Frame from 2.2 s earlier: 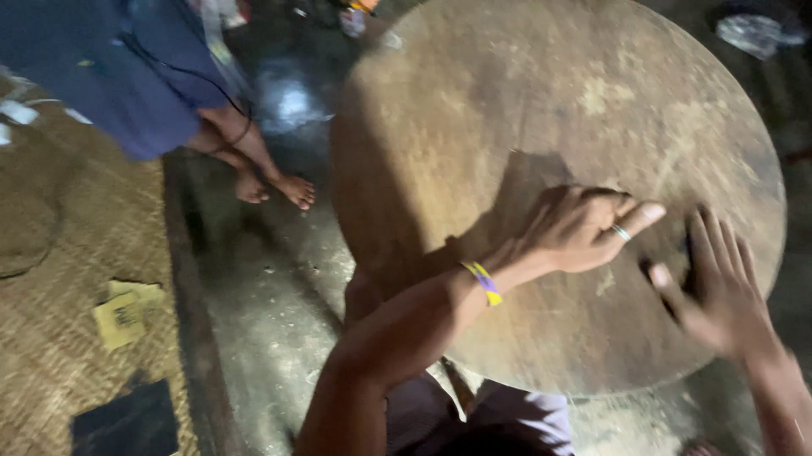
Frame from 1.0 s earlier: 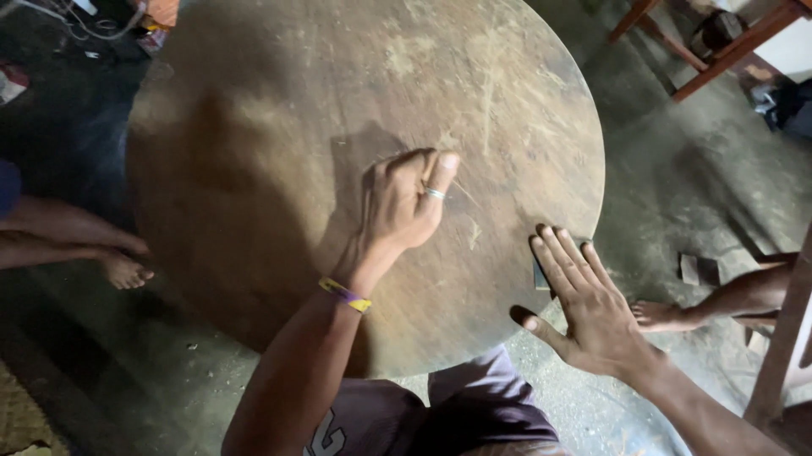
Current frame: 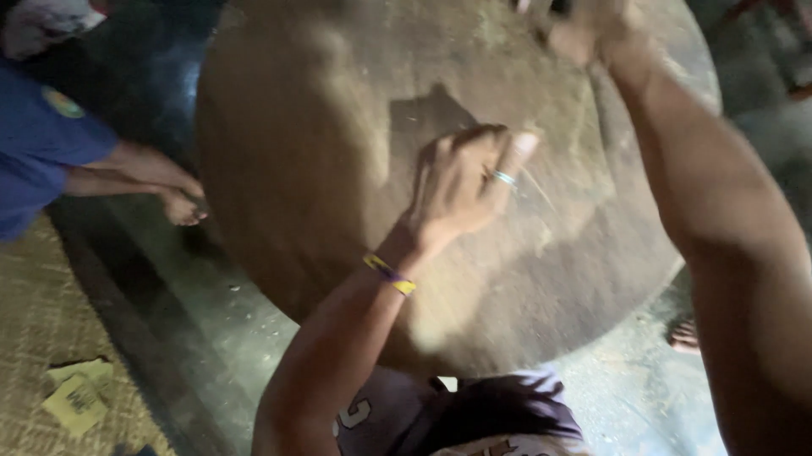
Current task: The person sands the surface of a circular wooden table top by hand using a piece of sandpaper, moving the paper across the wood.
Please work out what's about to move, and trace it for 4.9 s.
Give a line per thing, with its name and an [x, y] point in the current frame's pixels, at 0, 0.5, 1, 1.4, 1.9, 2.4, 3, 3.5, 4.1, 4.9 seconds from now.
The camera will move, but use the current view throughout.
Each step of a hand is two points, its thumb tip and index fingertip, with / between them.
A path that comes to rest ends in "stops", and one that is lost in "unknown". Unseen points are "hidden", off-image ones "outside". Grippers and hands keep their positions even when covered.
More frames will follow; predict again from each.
small dark sandpaper piece: [593, 145] [603, 303] [570, 37] [590, 112] [624, 234] [623, 182] outside [648, 249] [618, 88] [623, 76]
left hand: [524, 142]/[508, 161] [523, 143]/[508, 162] [530, 141]/[508, 170] [513, 131]/[496, 156] [522, 139]/[519, 157] [540, 149]/[508, 177] [500, 105]/[491, 142] [533, 116]/[537, 137] [522, 133]/[532, 157] [514, 113]/[522, 139]
right hand: outside [561, 356]/[590, 271] [519, 33]/[533, 41] [493, 57]/[512, 29] [582, 285]/[606, 187] [592, 217]/[613, 136] [538, 22]/outside [586, 297]/[633, 211] [551, 136]/[600, 55] [551, 127]/[598, 52]

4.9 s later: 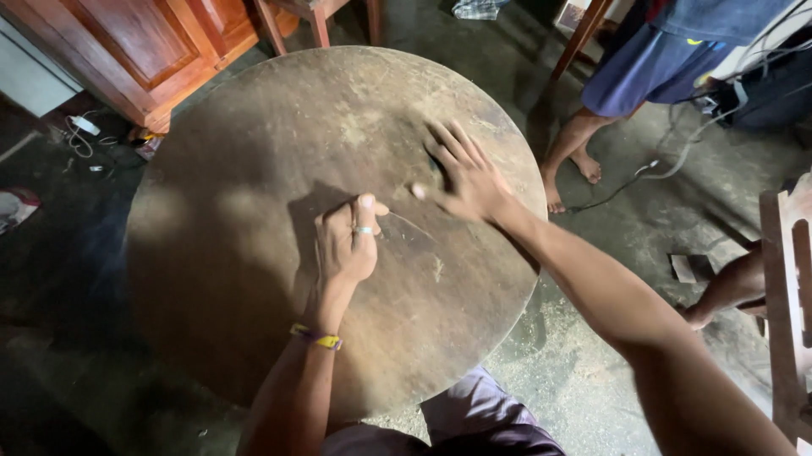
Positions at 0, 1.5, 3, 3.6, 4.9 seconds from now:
small dark sandpaper piece: [443, 149] [427, 106] [420, 73] [520, 266] [449, 141]
left hand: [364, 196]/[385, 210] [369, 212]/[391, 223] [416, 206]/[403, 234] [409, 219]/[404, 244] [404, 217]/[393, 239]
right hand: [409, 196]/[423, 139] [390, 131]/[413, 85] [385, 92]/[402, 52] [510, 308]/[506, 241] [433, 176]/[434, 116]

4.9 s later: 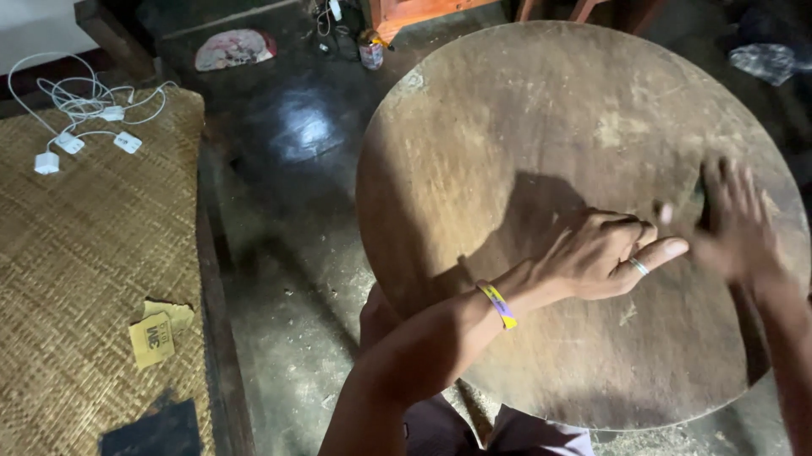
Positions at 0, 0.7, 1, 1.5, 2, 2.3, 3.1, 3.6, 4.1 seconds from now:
small dark sandpaper piece: [713, 193] [734, 239] [747, 131] [744, 223] [727, 298] [711, 170] [685, 287] [680, 258] hidden
left hand: [676, 249]/[623, 260] [693, 258]/[645, 271] [668, 238]/[622, 254] [648, 240]/[601, 255] [672, 269]/[619, 280] [655, 266]/[613, 283] [660, 240]/[624, 255] [664, 240]/[622, 258] [656, 223]/[621, 230]
right hand: [668, 218]/[709, 157] [688, 265]/[733, 202] [685, 126]/[748, 103] [680, 239]/[735, 184] [667, 324]/[727, 260] [665, 193]/[710, 138] [629, 331]/[679, 256] [634, 293]/[665, 224] [622, 78]/[644, 106]

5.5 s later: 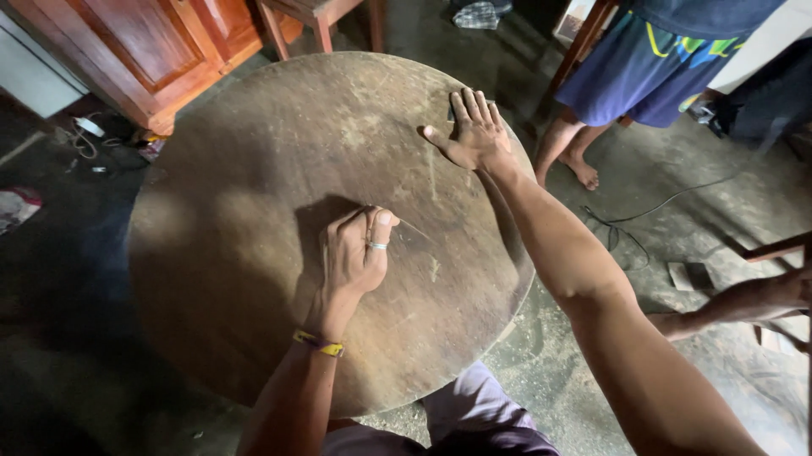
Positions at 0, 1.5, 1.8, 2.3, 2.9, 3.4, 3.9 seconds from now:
small dark sandpaper piece: [462, 114] [468, 139] [498, 249] [488, 185] [457, 118] [494, 248] [458, 136]
left hand: [386, 213]/[395, 225] [385, 208]/[391, 224] [386, 213]/[399, 226] [391, 222]/[408, 232] [364, 205]/[387, 220] [373, 208]/[394, 221] [376, 213]/[393, 224]
right hand: [422, 136]/[454, 96] [447, 178]/[456, 115] [459, 300]/[480, 223] [450, 224]/[472, 160] [416, 148]/[447, 100] [457, 308]/[475, 228] [420, 173]/[448, 118]

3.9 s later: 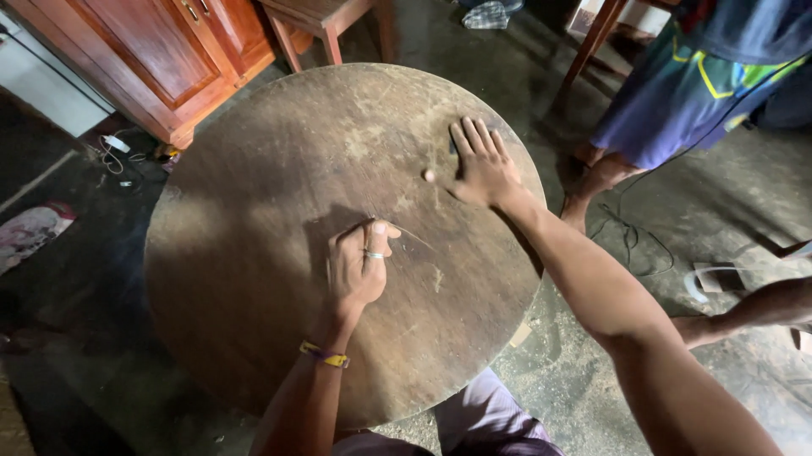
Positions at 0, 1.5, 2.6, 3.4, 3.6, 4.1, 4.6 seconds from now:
small dark sandpaper piece: [463, 143] [459, 147] [423, 127] [468, 286] [475, 306] [382, 146] [401, 189]
left hand: [378, 226]/[397, 236] [355, 219]/[382, 241] [380, 224]/[397, 239] [361, 216]/[383, 227] [366, 219]/[388, 230] [366, 218]/[375, 229] [350, 214]/[365, 224]
right hand: [426, 183]/[453, 126] [423, 192]/[446, 126] [403, 170]/[411, 109] [445, 345]/[449, 260] [452, 367]/[455, 283] [362, 172]/[372, 129] [331, 118]/[361, 125]

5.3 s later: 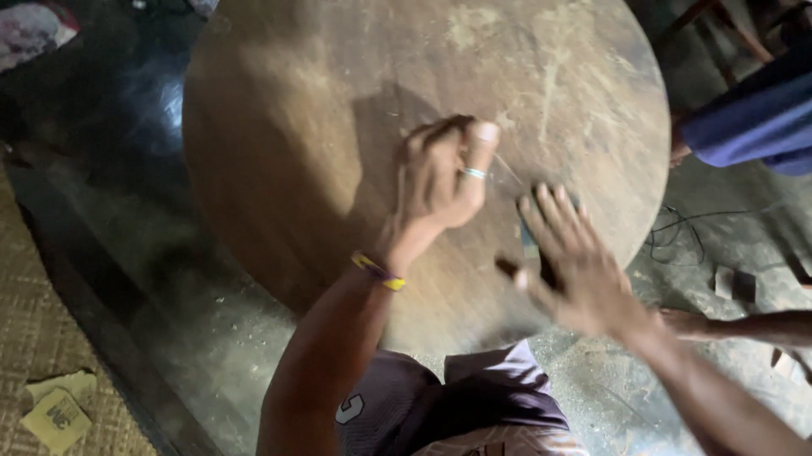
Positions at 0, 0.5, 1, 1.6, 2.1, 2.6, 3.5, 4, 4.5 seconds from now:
small dark sandpaper piece: [539, 231] [492, 116] [452, 18] [518, 277] hidden hidden [521, 279] [433, 27] [459, 69]
left hand: [484, 132]/[490, 144] [494, 156]/[480, 181] [459, 134]/[457, 154] [443, 110]/[465, 127] [430, 101]/[434, 130] [407, 121]/[407, 133] [410, 100]/[439, 113] [400, 100]/[414, 117] [407, 116]/[411, 131]
right hand: [513, 272]/[519, 195] outside [414, 50]/[437, 29] [486, 332]/[500, 246] [404, 34]/[423, 33] unknown

